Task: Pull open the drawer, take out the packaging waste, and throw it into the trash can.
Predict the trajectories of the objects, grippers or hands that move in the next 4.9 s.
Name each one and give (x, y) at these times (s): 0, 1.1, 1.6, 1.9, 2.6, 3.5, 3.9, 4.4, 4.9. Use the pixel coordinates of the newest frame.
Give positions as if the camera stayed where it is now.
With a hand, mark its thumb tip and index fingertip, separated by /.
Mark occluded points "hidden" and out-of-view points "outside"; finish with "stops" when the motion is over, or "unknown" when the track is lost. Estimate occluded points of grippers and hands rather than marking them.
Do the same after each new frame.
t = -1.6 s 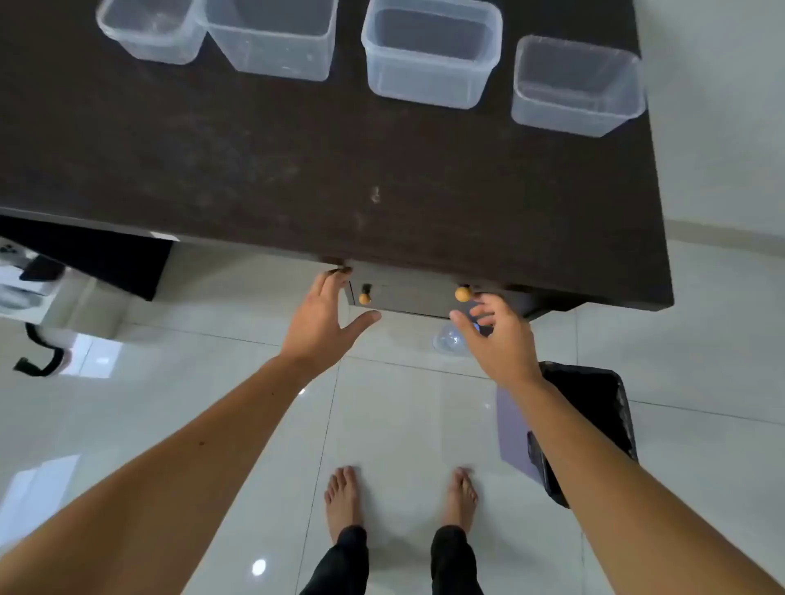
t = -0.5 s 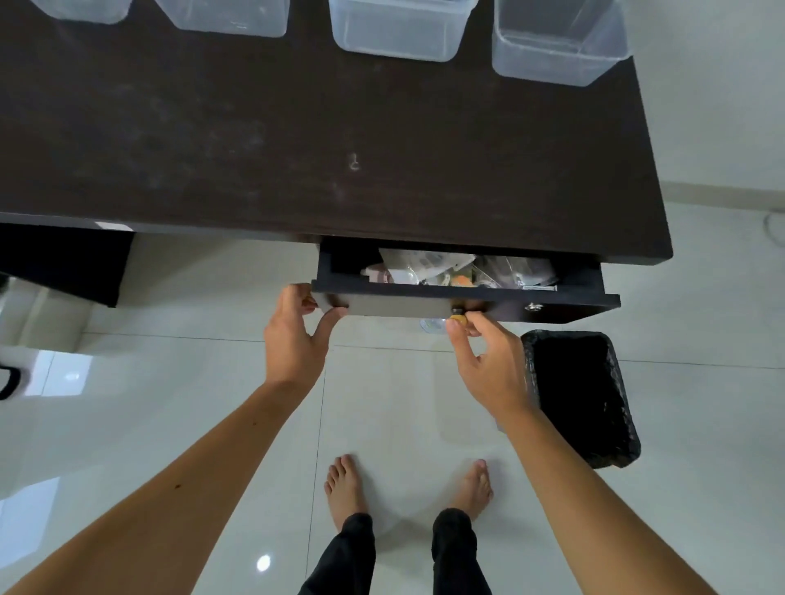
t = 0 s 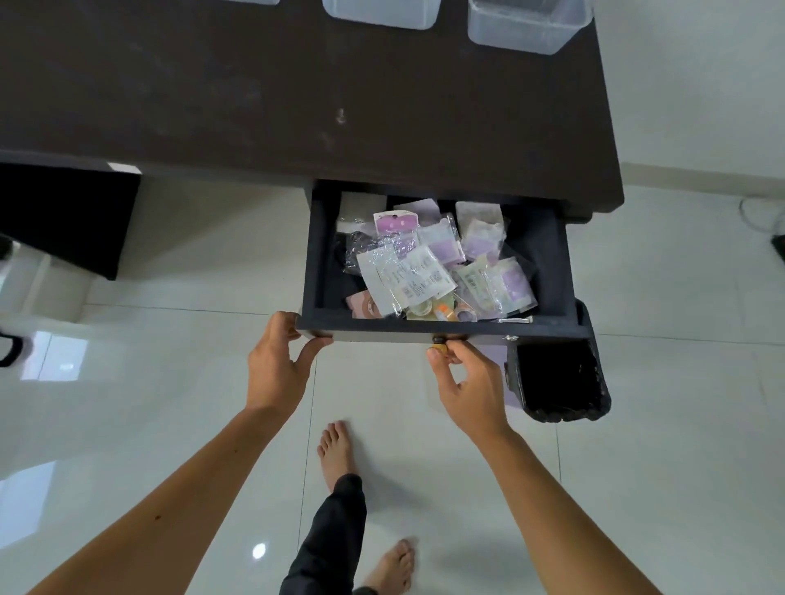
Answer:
dark wooden drawer: (439, 267) (440, 303) stops
bunch of plastic packaging wrappers: (417, 270) (417, 270) (417, 270) (407, 312) (415, 328) (409, 311) (396, 278) (388, 263) (329, 245)
left hand: (323, 339)/(304, 325) (329, 405)/(300, 385) (352, 380)/(320, 337) (398, 327)/(387, 284) (392, 319)/(390, 299) (411, 292)/(405, 291) (396, 271)/(392, 265) (381, 252)/(382, 244) (316, 243)/(317, 239)
right hand: (435, 351)/(437, 350) (436, 420)/(440, 408) (452, 358)/(461, 339) (416, 341)/(433, 300) (448, 326)/(451, 312) (421, 308)/(432, 299) (450, 281)/(459, 267) (449, 282)/(456, 281) (397, 326)/(397, 321)

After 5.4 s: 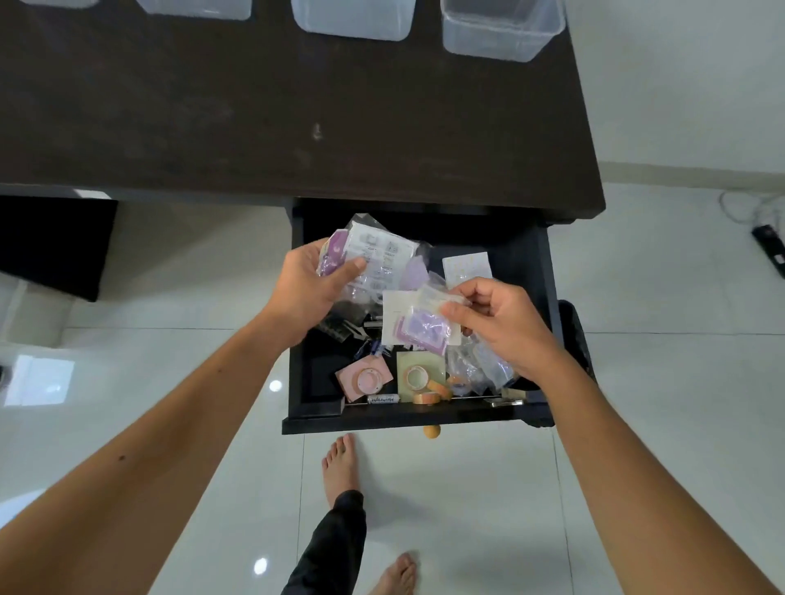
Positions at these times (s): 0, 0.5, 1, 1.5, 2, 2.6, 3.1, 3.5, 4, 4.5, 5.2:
bunch of plastic packaging wrappers: (372, 260) (425, 293) (383, 277) (376, 284) (370, 282) (356, 265) (349, 262) (424, 266) (450, 278) (520, 295) (615, 363)
left hand: (363, 261)/(367, 255) (434, 310)/(431, 289) (392, 288)/(385, 269) (385, 295)/(377, 280) (381, 294)/(375, 274) (365, 280)/(360, 259) (357, 273)/(352, 256) (410, 255)/(414, 267) (447, 267)/(446, 256) (530, 271)/(517, 261) (649, 347)/(633, 332)
right hand: (443, 310)/(446, 301) (461, 299)/(470, 290) (466, 315)/(484, 291) (484, 342)/(485, 308) (477, 356)/(485, 330) (466, 322)/(482, 281) (470, 291)/(483, 264) (443, 277)/(448, 253) (462, 284)/(471, 259) (549, 291)/(555, 275) (660, 363)/(678, 363)

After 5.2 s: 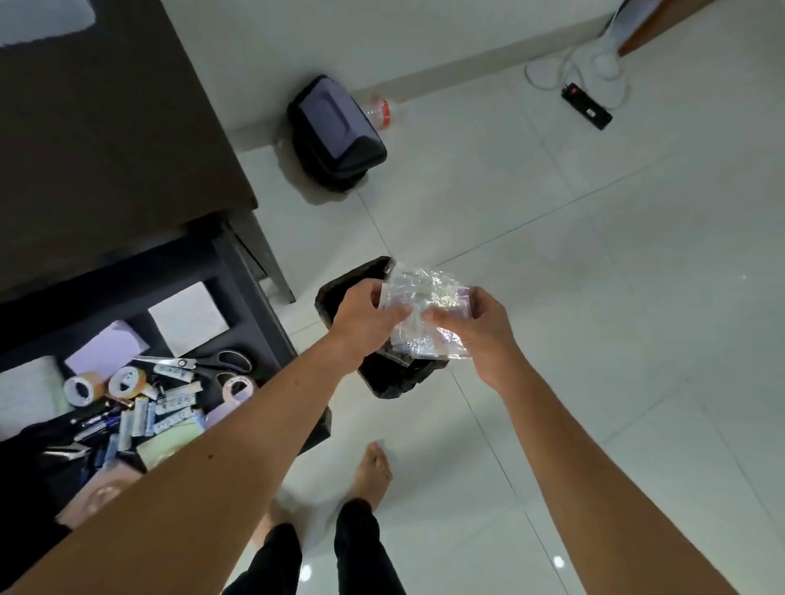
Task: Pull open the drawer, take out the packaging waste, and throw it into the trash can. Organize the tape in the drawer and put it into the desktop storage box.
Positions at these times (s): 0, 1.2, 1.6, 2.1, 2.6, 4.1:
bunch of plastic packaging wrappers: (426, 313) (368, 340) (368, 340) hidden hidden hidden
stack of orange patterned tape rolls: (106, 386) (106, 386) (106, 386) (106, 386) (106, 386) (92, 404)
left hand: (410, 305)/(397, 293) (389, 288)/(375, 272) (263, 267)/(261, 248) (52, 420)/(62, 394) (71, 461)/(58, 433) (75, 406)/(72, 403)
right hand: (423, 320)/(447, 307) (400, 321)/(420, 303) (336, 297)/(349, 270) (168, 377)/(159, 336) (243, 399)/(215, 385) (133, 384)/(117, 374)

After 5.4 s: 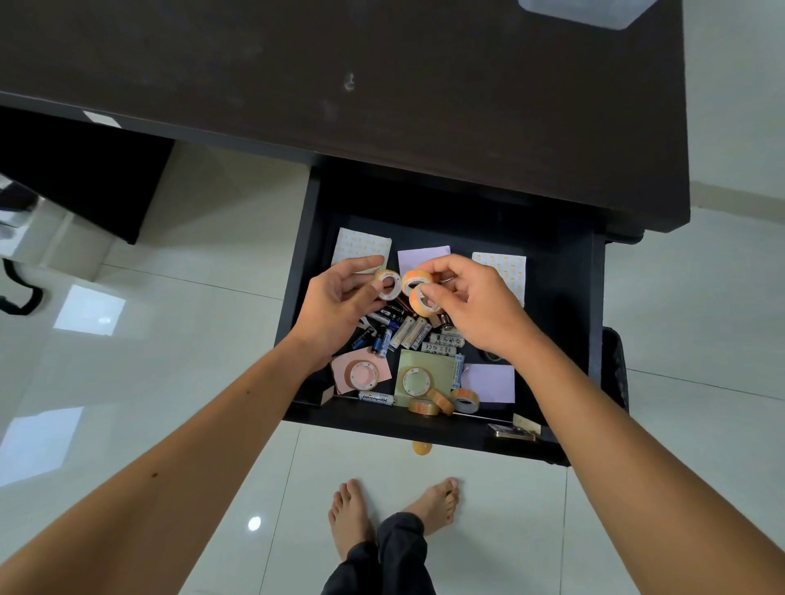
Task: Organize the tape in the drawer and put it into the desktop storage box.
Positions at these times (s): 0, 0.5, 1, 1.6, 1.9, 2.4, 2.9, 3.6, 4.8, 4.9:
stack of orange patterned tape rolls: (395, 286) (401, 288) (390, 289) (382, 290) (392, 299) (390, 304) stops
stack of orange tape rolls: (442, 401) (442, 401) (442, 401) (442, 401) (442, 401) (442, 401) (442, 401) (449, 394) (442, 392) (434, 379)
pale tape roll: (417, 382) (417, 382) (417, 382) (418, 361) (412, 307) (401, 307) (393, 304) stops
left hand: (380, 287)/(380, 265) (401, 302)/(396, 273) (389, 305)/(384, 274) (382, 307)/(376, 277) (390, 316)/(388, 285) (397, 313)/(388, 285) (387, 308)/(379, 285) stops
right hand: (425, 288)/(418, 272) (414, 284)/(408, 263) (416, 289)/(412, 275) (421, 356)/(424, 351) (420, 302)/(427, 297) (406, 301)/(416, 296) (458, 404)/(453, 380) (450, 389)/(417, 382) (448, 384)/(406, 381) (438, 375)/(397, 366)

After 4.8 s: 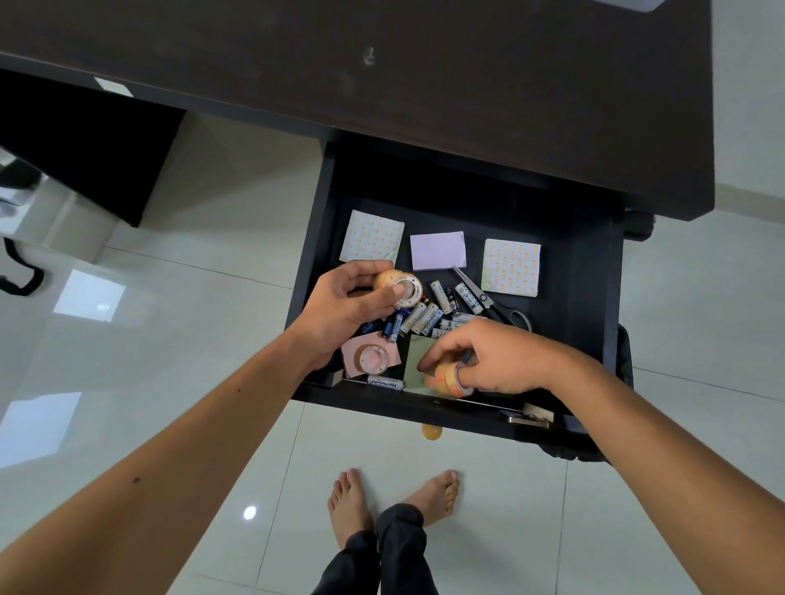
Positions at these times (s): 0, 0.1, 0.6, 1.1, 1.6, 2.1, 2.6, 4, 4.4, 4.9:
stack of orange patterned tape rolls: (400, 288) (399, 286) (394, 257) (389, 271) (390, 274) (390, 274) (337, 214) outside outside outside
stack of orange tape rolls: (451, 379) (444, 366) (384, 369) (386, 370) (397, 374) (408, 375) (415, 280) outside outside outside
pale tape roll: (406, 291) (406, 288) (395, 258) (387, 273) (387, 277) (388, 275) (332, 194) outside hidden hidden
left hand: (402, 291)/(392, 268) (401, 288)/(392, 265) (386, 260)/(381, 236) (379, 275)/(373, 251) (377, 279)/(374, 253) (380, 277)/(375, 252) (329, 199)/(319, 180) outside outside outside
right hand: (460, 370)/(417, 366) (450, 361)/(408, 351) (382, 372)/(365, 350) (384, 369)/(364, 339) (394, 374)/(371, 360) (401, 379)/(379, 363) (412, 281)/(389, 251) outside outside outside

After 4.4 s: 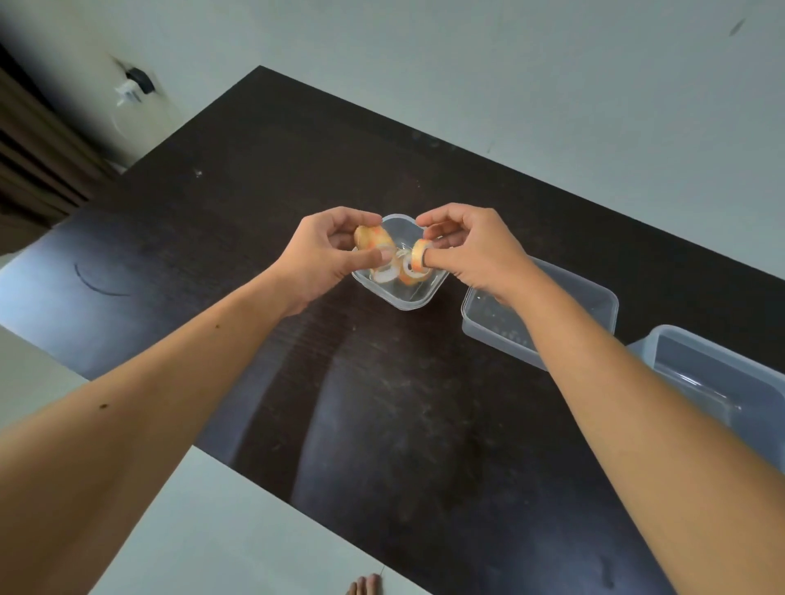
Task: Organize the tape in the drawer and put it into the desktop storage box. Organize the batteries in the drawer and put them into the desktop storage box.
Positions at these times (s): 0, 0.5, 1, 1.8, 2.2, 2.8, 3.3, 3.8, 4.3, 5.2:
stack of orange patterned tape rolls: (375, 245) (382, 270) (382, 270) (382, 270) hidden hidden hidden hidden hidden hidden
stack of orange tape rolls: (417, 260) (408, 277) (408, 277) (408, 277) hidden hidden hidden hidden hidden hidden
left hand: (388, 260)/(379, 227) (384, 260)/(376, 227) (438, 403)/(429, 359) outside outside outside outside outside outside outside
right hand: (416, 257)/(418, 226) (428, 257)/(430, 228) (540, 438)/(544, 398) outside outside outside outside outside outside outside

